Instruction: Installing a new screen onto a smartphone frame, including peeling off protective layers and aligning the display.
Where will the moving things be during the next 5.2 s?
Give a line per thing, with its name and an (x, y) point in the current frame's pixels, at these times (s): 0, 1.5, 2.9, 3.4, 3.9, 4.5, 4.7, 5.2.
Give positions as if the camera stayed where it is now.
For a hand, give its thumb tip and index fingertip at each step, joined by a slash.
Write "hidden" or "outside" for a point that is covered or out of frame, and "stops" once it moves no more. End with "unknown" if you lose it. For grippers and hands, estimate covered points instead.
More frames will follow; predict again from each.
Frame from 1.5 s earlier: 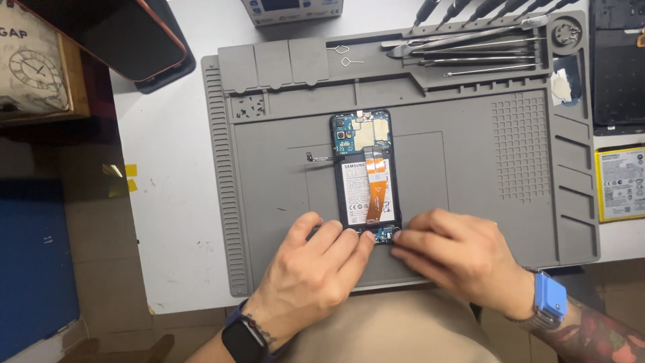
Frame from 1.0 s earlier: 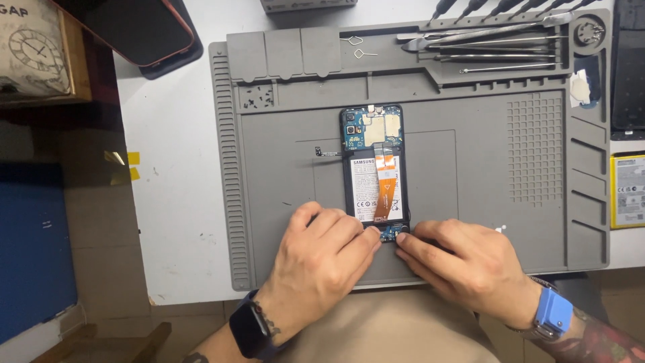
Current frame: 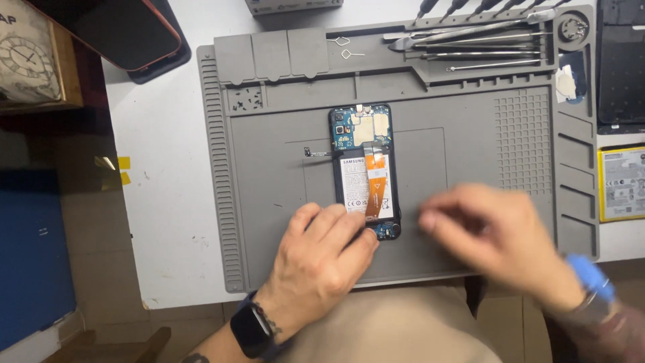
left hand: (371, 231)/(366, 238) (373, 238)/(350, 214) (361, 239)/(360, 241) stops
right hand: (423, 223)/(420, 215) (406, 214)/(431, 237) (395, 221)/(418, 228) (397, 226)/(419, 233) (393, 225)/(416, 238) (394, 226)/(418, 237) (393, 227)/(416, 237) (392, 225)/(428, 237)

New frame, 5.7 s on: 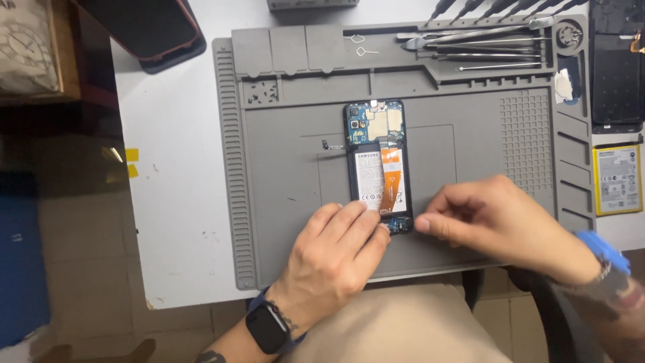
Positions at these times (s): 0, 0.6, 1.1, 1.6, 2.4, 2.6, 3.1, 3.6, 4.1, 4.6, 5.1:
left hand: (382, 228)/(383, 229) (410, 231)/(407, 222) (401, 231)/(392, 227) (403, 229)/(403, 222) (411, 223)/(410, 220) (411, 224)/(408, 217) (410, 218)/(401, 219) (402, 217)/(391, 225) (402, 215)/(394, 219) (402, 220)/(397, 220) (377, 223)/(365, 235)
right hand: (419, 228)/(429, 232) (409, 258)/(412, 229) (412, 252)/(416, 229) (404, 252)/(403, 226) (406, 256)/(405, 230) (405, 258)/(405, 229) (405, 257)/(404, 230) (407, 255)/(407, 238) (408, 250)/(407, 233) (424, 244)/(427, 228) (410, 242)/(405, 222)

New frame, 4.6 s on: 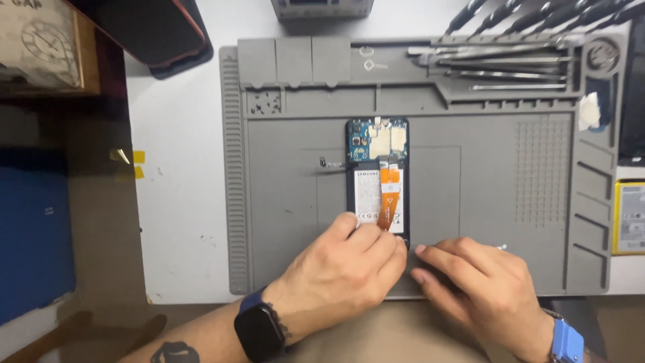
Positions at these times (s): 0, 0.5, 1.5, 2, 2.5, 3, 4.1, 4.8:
left hand: (395, 246)/(392, 244) (369, 247)/(357, 256) (389, 265)/(374, 254) (388, 258)/(394, 216) (392, 257)/(398, 213) (390, 255)/(399, 215) (392, 255)/(401, 208) (391, 256)/(399, 208)
right hand: (419, 269)/(424, 253) (405, 265)/(402, 244) (391, 260)/(399, 246) (391, 259)/(400, 244) (421, 214)/(424, 183) (404, 186)/(398, 156) (401, 198)/(395, 159) (399, 199)/(389, 158)

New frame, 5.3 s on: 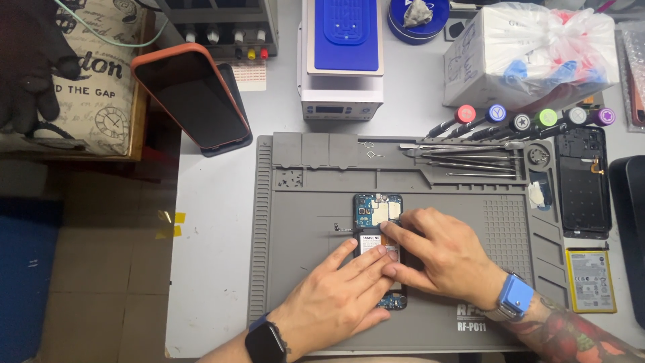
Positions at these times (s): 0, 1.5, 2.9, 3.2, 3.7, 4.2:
left hand: (390, 311)/(392, 277) (388, 282)/(380, 236) (389, 301)/(387, 242) stops
right hand: (387, 265)/(386, 227) (405, 280)/(391, 228) (412, 266)/(395, 221) (410, 268)/(396, 224) (401, 273)/(395, 226) (380, 277)/(393, 227)

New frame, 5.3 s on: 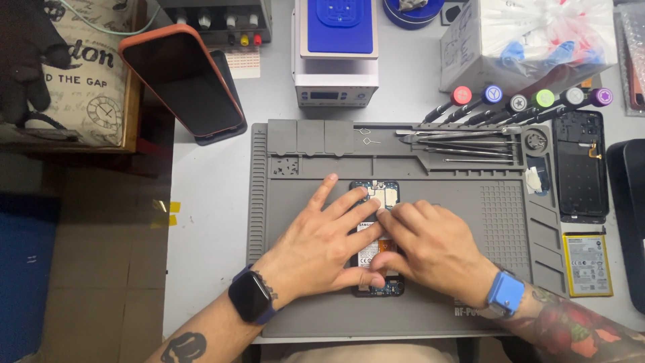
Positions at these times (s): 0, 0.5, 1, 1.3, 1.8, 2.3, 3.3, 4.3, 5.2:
left hand: (386, 281)/(376, 231) (385, 282)/(376, 220) (391, 267)/(380, 214) (395, 254)/(379, 216) (398, 274)/(392, 219) (394, 307)/(387, 242) (388, 293)/(379, 278) (387, 292)/(381, 286) (386, 307)/(383, 264)
right hand: (370, 264)/(383, 214) (375, 258)/(382, 213) (410, 258)/(422, 222) (414, 266)/(428, 231) (422, 251)/(422, 235) (404, 208)/(417, 228) (384, 221)/(422, 230) (385, 221)/(422, 231) (393, 215)/(413, 225)

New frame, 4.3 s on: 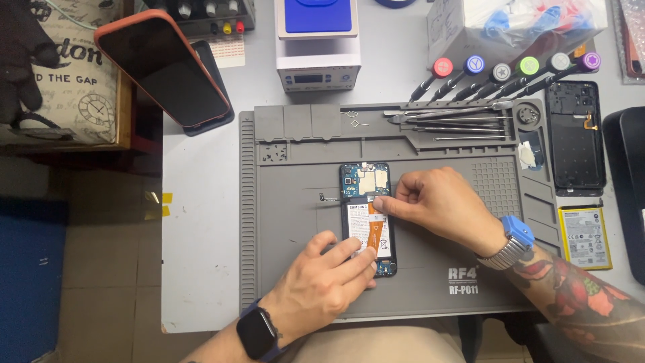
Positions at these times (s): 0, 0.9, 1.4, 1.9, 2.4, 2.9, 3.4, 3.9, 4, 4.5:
left hand: (377, 273)/(371, 267) (377, 287)/(371, 244) (386, 260)/(363, 196) (389, 255)/(368, 195) (358, 268)/(338, 200) (381, 266)/(374, 199) (382, 264)/(375, 198) (382, 258)/(377, 196) (383, 259)/(377, 197) (377, 254)/(369, 196)
right hand: (376, 204)/(413, 212) (383, 197)/(404, 206) (391, 218)/(380, 196) (398, 212)/(387, 196) (407, 205)/(404, 191) (409, 205)/(406, 192) (406, 212)/(390, 194) (408, 213)/(391, 199) (406, 213)/(390, 196) (395, 215)/(387, 197)

